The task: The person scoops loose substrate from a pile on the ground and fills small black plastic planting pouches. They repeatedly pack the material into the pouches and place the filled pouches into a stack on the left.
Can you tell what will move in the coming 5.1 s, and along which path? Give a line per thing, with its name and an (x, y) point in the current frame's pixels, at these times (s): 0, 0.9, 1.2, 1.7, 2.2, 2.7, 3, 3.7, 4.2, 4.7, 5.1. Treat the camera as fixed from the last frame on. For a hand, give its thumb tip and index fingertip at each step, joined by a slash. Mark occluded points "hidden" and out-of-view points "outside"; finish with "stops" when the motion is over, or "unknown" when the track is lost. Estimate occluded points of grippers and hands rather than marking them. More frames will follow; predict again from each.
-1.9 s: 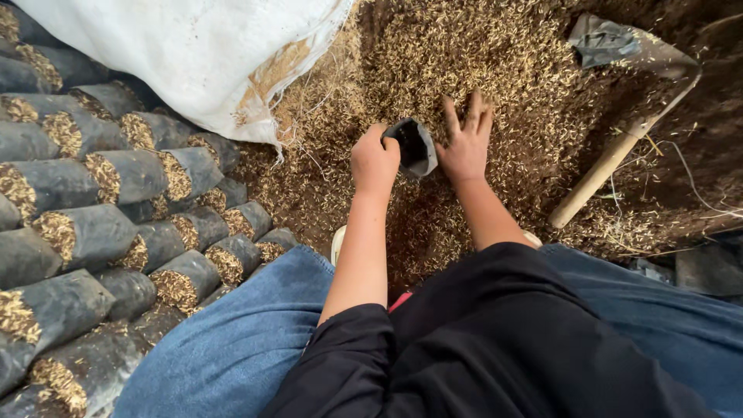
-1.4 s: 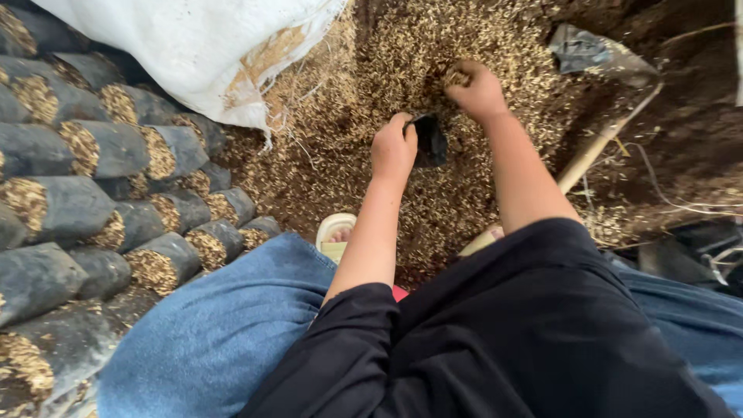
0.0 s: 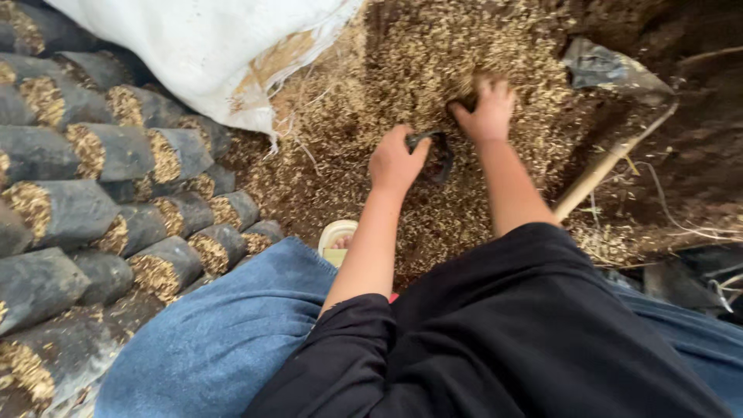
small black plastic planting pouch: (431, 157) (438, 153) (433, 156) (433, 154) (424, 154) (426, 147) (425, 150) (441, 152) stops
left hand: (427, 141)/(409, 132) (424, 160)/(414, 161) (419, 157)/(413, 161) (440, 181)/(418, 192) (431, 175)/(431, 175) (436, 175)/(433, 172) (430, 175)/(428, 175) (436, 178)/(427, 174) (436, 153)/(422, 140) (437, 154)/(434, 154) (437, 151)/(436, 153)
right hand: (454, 115)/(476, 82) (462, 147)/(459, 134) (456, 154)/(459, 143) (466, 146)/(462, 131) (451, 177)/(438, 161) (445, 170)/(446, 164) (446, 174)/(433, 163) (464, 155)/(467, 137) (465, 150)/(471, 142) (451, 183)/(443, 151) (444, 186)/(445, 156)

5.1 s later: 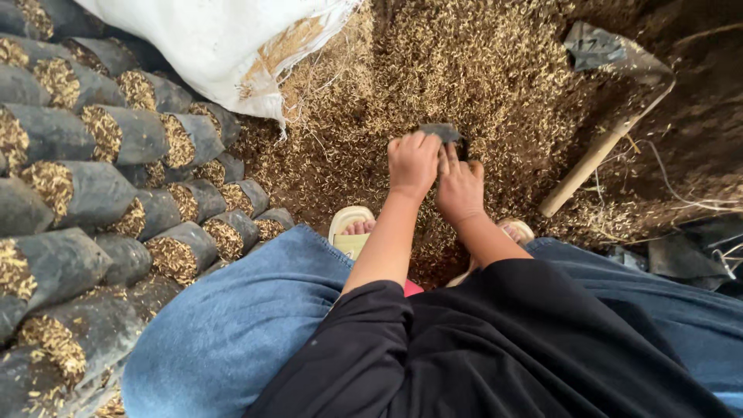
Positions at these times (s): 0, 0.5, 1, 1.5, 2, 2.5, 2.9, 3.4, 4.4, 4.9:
small black plastic planting pouch: (442, 139) (442, 137) (437, 143) (445, 142) (464, 139) (434, 143) (464, 140) (462, 149) (452, 142) (464, 146)
left hand: (437, 142)/(436, 144) (439, 142)/(436, 145) (433, 151)/(417, 154) (438, 149)/(426, 149) (443, 144)/(436, 142) (447, 148)/(427, 143) (457, 155)/(439, 159) (453, 157)/(443, 158) (460, 158)/(445, 163) (455, 151)/(448, 153)
right hand: (444, 178)/(444, 148) (440, 169)/(442, 146) (460, 151)/(468, 152) (471, 151)/(466, 153) (483, 140)/(485, 143) (408, 113)/(395, 70) (464, 94)/(465, 72) (482, 152)/(464, 140) (458, 108)/(448, 86) (478, 152)/(469, 136)

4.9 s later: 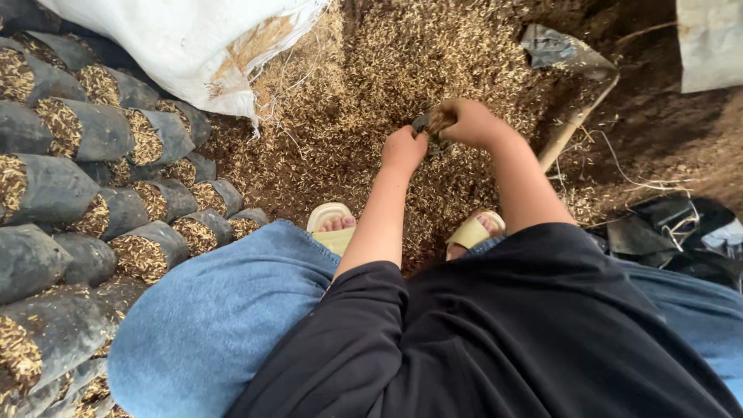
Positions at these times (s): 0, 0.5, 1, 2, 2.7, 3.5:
left hand: (423, 136)/(417, 139) (423, 126)/(421, 129) (423, 133)/(413, 145) (425, 143)/(410, 155) (420, 142)/(416, 146) (434, 141)/(415, 147)
right hand: (444, 133)/(435, 118) (448, 173)/(437, 131) (458, 155)/(438, 134) (437, 92)/(435, 77) (449, 169)/(438, 127) (463, 161)/(445, 141)

